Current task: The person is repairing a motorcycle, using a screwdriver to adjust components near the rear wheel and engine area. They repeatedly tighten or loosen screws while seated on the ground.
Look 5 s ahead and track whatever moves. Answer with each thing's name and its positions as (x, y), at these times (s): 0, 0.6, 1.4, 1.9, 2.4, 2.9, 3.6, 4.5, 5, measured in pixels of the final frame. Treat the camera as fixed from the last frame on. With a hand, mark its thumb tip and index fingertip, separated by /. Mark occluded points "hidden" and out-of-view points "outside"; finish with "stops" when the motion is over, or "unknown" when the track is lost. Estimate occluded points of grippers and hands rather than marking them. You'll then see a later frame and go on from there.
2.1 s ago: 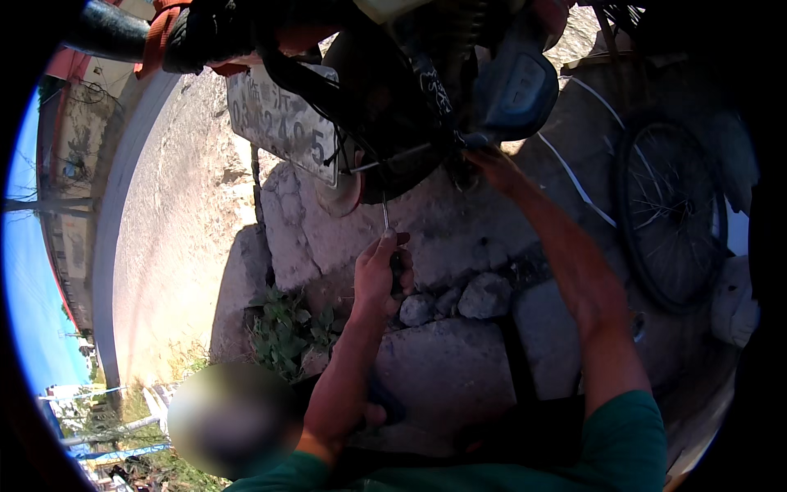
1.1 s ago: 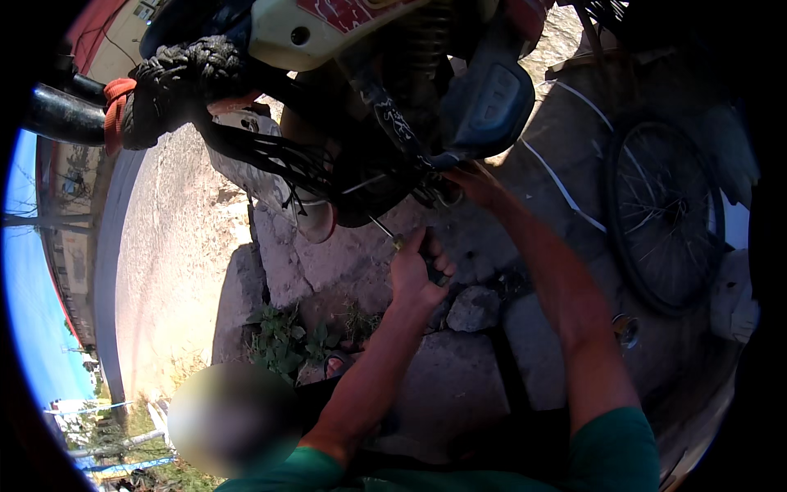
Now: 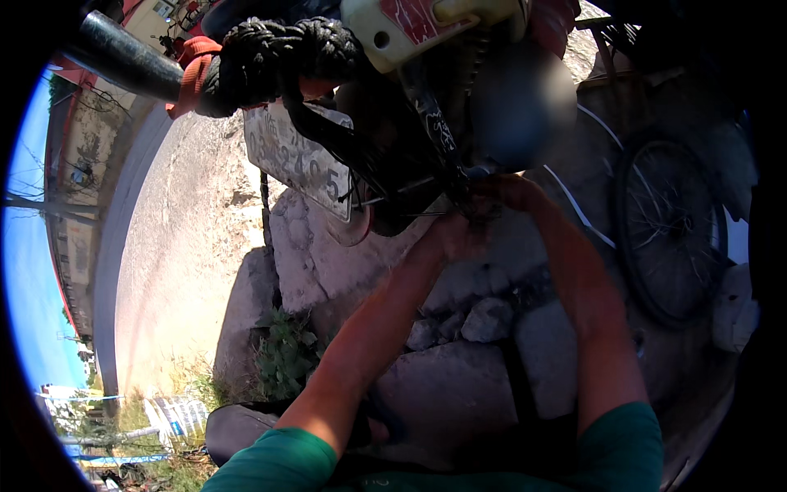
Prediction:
yellow and black screwdriver: (448, 215) (439, 264) (356, 292) (352, 273) (357, 267) (371, 260) (385, 262) (404, 265) (384, 257)
slim dark metal wrench: hidden hidden (498, 194) (491, 209) (487, 205) (488, 200) (503, 199) stops
left hand: (479, 205)/(483, 214) (456, 275)/(450, 281) (356, 308)/(350, 305) (350, 284)/(356, 288) (359, 276)/(361, 281) (374, 265)/(378, 276) (383, 259)/(393, 273) (411, 261)/(418, 264) (387, 258)/(394, 269)
right hand: (469, 183)/(461, 187) (460, 184)/(457, 185) (487, 208)/(508, 196) (493, 215)/(506, 201) (497, 213)/(500, 196) (501, 190)/(503, 185) (512, 195)/(516, 192) (514, 192)/(516, 197) (516, 185)/(517, 189)

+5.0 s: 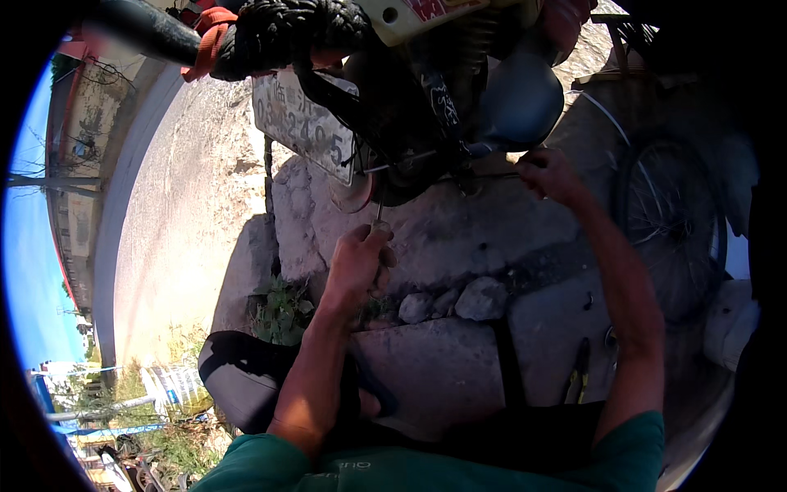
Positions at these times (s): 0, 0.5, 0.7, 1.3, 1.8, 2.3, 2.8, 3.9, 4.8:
yellow and black screwdriver: (379, 226) (426, 214) (434, 204) (353, 229) (383, 232) (426, 200) (381, 218) (347, 228) (386, 229)
slim dark metal wrench: (504, 176) (500, 173) (498, 178) (491, 172) (493, 171) (492, 173) (489, 170) (495, 174) (493, 179)
left hand: (382, 228)/(388, 239) (436, 197)/(442, 198) (449, 192)/(454, 195) (349, 233)/(356, 244) (390, 236)/(395, 247) (440, 185)/(443, 187) (403, 216)/(402, 225) (350, 226)/(362, 231) (399, 227)/(401, 232)
right hand: (515, 165)/(515, 170) (510, 167)/(514, 175) (511, 168)/(513, 174) (506, 163)/(509, 169) (506, 164)/(507, 168) (503, 163)/(503, 166) (501, 157)/(501, 166) (502, 184)/(511, 173) (506, 189)/(515, 179)

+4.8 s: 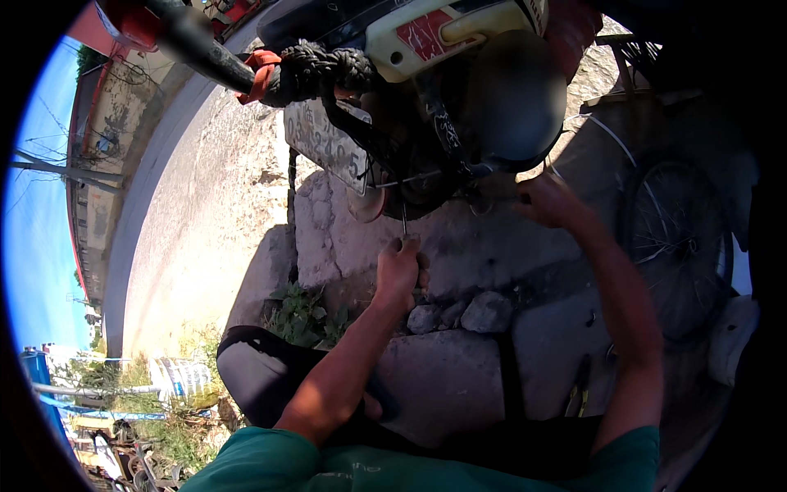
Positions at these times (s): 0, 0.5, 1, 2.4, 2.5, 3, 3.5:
yellow and black screwdriver: (406, 240) (398, 228) (413, 230) (436, 206) (465, 189) (465, 199) (445, 218)
slim dark metal wrench: (507, 199) (506, 194) (505, 192) (501, 187) (519, 183) (513, 189) (508, 189)
left hand: (417, 238)/(419, 244) (410, 224)/(412, 230) (429, 227)/(429, 239) (472, 196)/(467, 196) (491, 191)/(489, 197) (493, 196)/(498, 201) (471, 212)/(478, 221)
right hand: (518, 209)/(528, 200) (518, 202)/(524, 193) (513, 204)/(498, 185) (514, 195)/(517, 187) (511, 199)/(515, 185) (516, 198)/(524, 189) (515, 198)/(525, 186)

